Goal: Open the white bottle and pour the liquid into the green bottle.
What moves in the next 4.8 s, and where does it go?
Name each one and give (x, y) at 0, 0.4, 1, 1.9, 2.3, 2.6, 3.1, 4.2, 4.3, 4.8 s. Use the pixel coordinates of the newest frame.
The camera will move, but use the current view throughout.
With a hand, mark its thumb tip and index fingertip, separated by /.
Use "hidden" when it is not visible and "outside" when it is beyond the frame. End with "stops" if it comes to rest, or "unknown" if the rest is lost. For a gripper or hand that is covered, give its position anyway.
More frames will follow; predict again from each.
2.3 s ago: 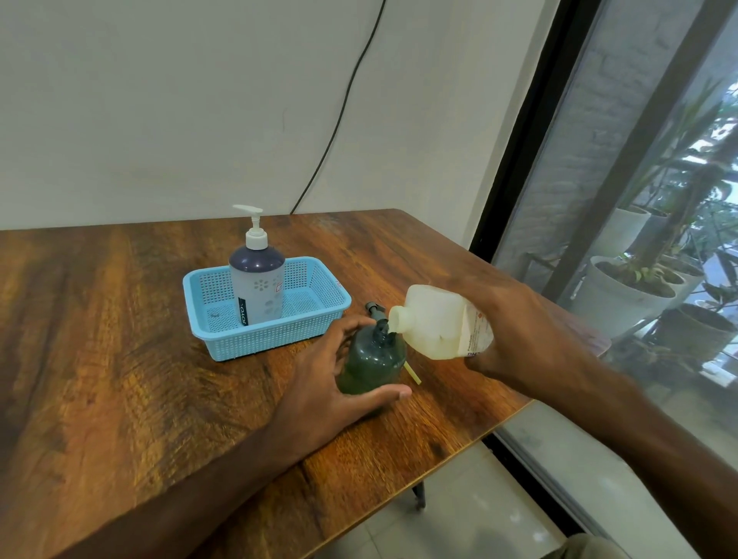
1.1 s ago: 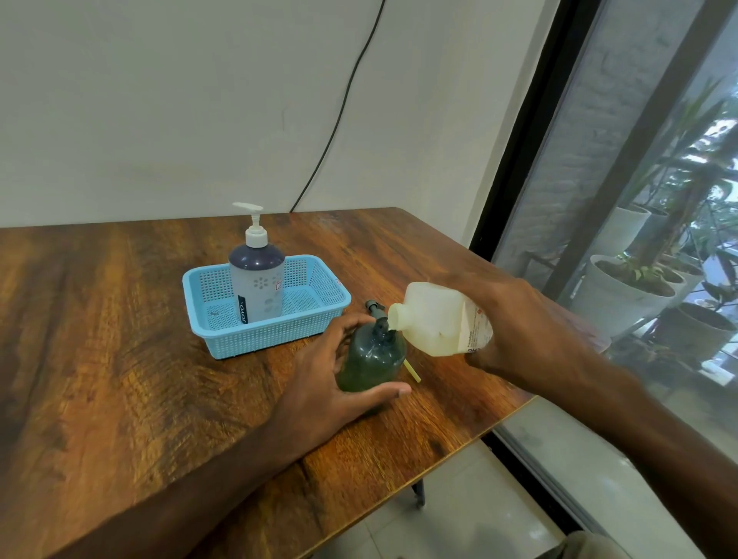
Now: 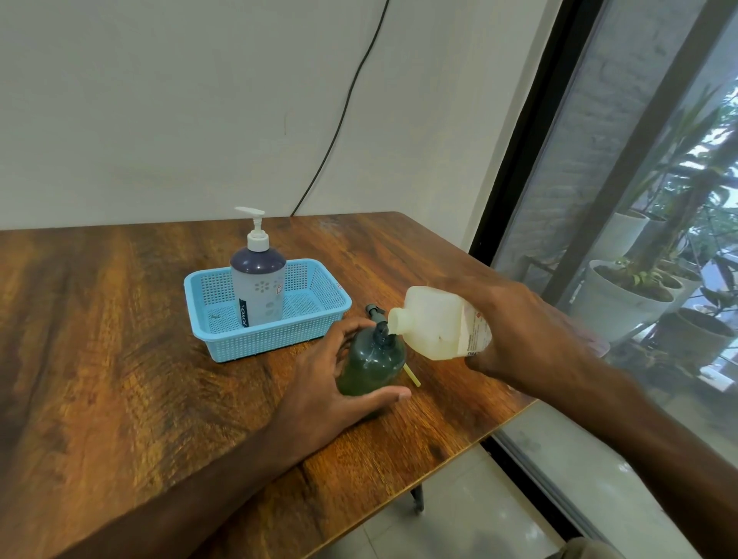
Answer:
white translucent bottle: (443, 324) (442, 323) (441, 323) (446, 324) (446, 323) (447, 323) (447, 323) (447, 326) (447, 326) (458, 319)
right hand: (453, 354)/(430, 279) (453, 351)/(431, 280) (453, 351)/(431, 281) (456, 349)/(430, 278) (454, 346)/(430, 278) (453, 346)/(430, 277) (452, 343)/(432, 278) (454, 348)/(432, 283) (451, 355)/(433, 287) (432, 349)/(445, 293)

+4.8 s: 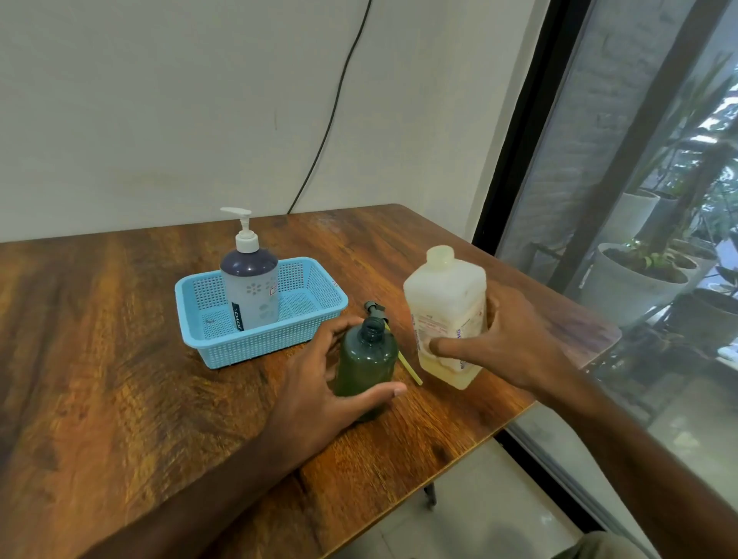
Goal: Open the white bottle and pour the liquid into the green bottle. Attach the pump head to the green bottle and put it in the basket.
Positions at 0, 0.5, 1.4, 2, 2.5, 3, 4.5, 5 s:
white translucent bottle: (447, 319) (447, 303) (443, 291) stops
green bottle: (366, 365) (368, 365) (363, 356) (349, 346) (348, 348) (348, 350) (383, 346) (384, 347)
green pump head with yellow tube: (377, 312) (377, 312) (377, 312) (384, 326) (381, 174) (358, 195) (388, 287) (388, 290)
left hand: (402, 396)/(368, 321) (399, 397)/(371, 329) (400, 380)/(365, 316) (389, 367)/(346, 307) (386, 365)/(343, 308) (386, 364)/(349, 312) (412, 300)/(394, 285) (408, 308)/(385, 265)
right hand: (431, 347)/(443, 286) (426, 315)/(459, 278) (389, 321)/(385, 295) (372, 330)/(373, 319) (376, 182)/(383, 145) (355, 208)/(359, 168) (363, 358)/(387, 314) (363, 358)/(385, 317)

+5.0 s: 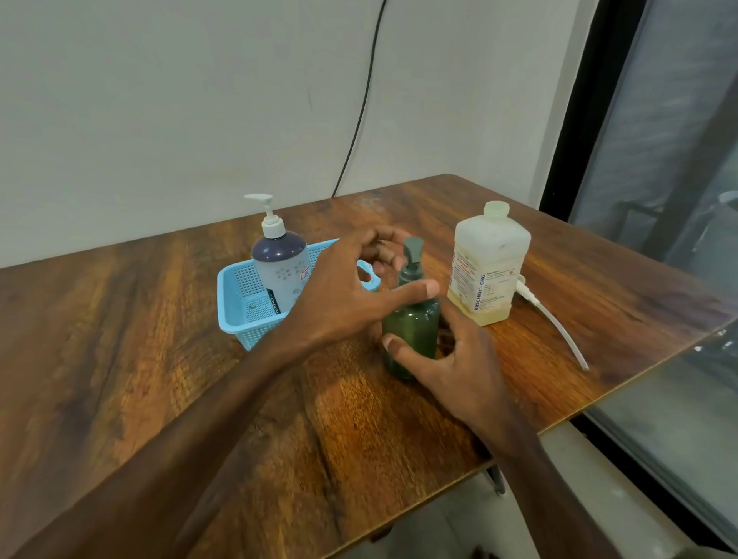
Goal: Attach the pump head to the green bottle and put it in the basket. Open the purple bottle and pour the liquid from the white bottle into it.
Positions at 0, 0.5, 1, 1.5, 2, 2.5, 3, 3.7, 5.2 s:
green bottle: (411, 331) (410, 330) (410, 331) (410, 331) (410, 330) (405, 332) (396, 331) (321, 261) hidden
green pump head with yellow tube: (412, 267) (413, 268) (412, 270) (412, 271) (411, 270) (406, 271) (405, 275) (328, 211) hidden
purple bottle with white label: (283, 271) (283, 271) (283, 271) (283, 271) (283, 271) (283, 271) (283, 271) (283, 271) (320, 251)
white pump head with long nozzle: (270, 216) (270, 216) (270, 216) (270, 216) (270, 216) (270, 216) (270, 216) (270, 216) (328, 154)
left hand: (433, 287)/(408, 241) (418, 287)/(399, 233) (407, 297)/(412, 261) (420, 295)/(409, 252) (432, 289)/(413, 259) (414, 290)/(419, 276) (312, 224)/(302, 210) (290, 277)/(252, 249) (230, 258)/(240, 256)
right hand: (387, 343)/(412, 298) (386, 342)/(409, 297) (386, 342)/(407, 297) (388, 343)/(408, 301) (388, 343)/(411, 295) (381, 350)/(402, 304) (380, 339)/(404, 285) (305, 256)/(325, 233) (277, 228)/(317, 178)

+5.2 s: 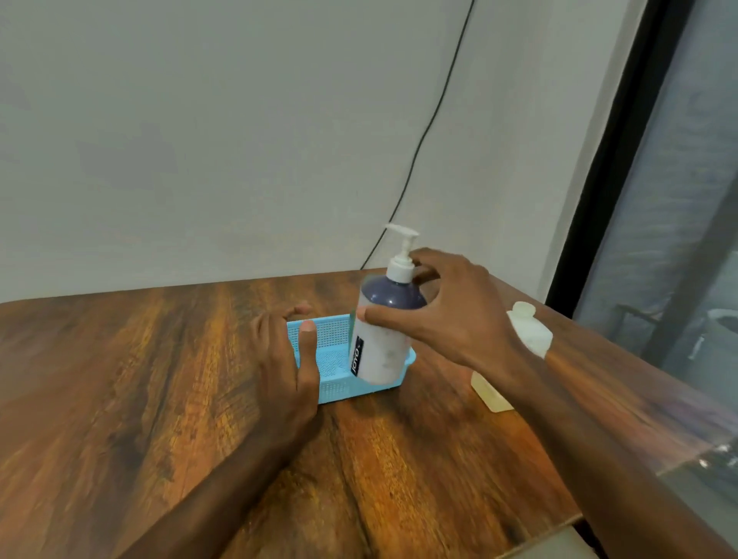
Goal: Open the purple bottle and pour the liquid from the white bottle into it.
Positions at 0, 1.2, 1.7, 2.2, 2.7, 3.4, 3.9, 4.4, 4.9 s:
purple bottle with white label: (385, 328) (425, 410) stops
white pump head with long nozzle: (402, 254) (434, 349) (434, 348) (432, 347) (436, 348) (433, 344) (435, 346) (434, 342) (449, 313)
left hand: (306, 323)/(308, 322) (451, 427)/(419, 355) (452, 425)/(423, 355) (446, 425)/(423, 352) stops
right hand: (364, 308)/(393, 271) (433, 381)/(441, 350) (418, 367)/(432, 353) (436, 375)/(442, 321) (436, 371)/(435, 329) (433, 360)/(441, 331) (429, 365)/(441, 334) (433, 358)/(443, 330) (439, 336)/(456, 312)

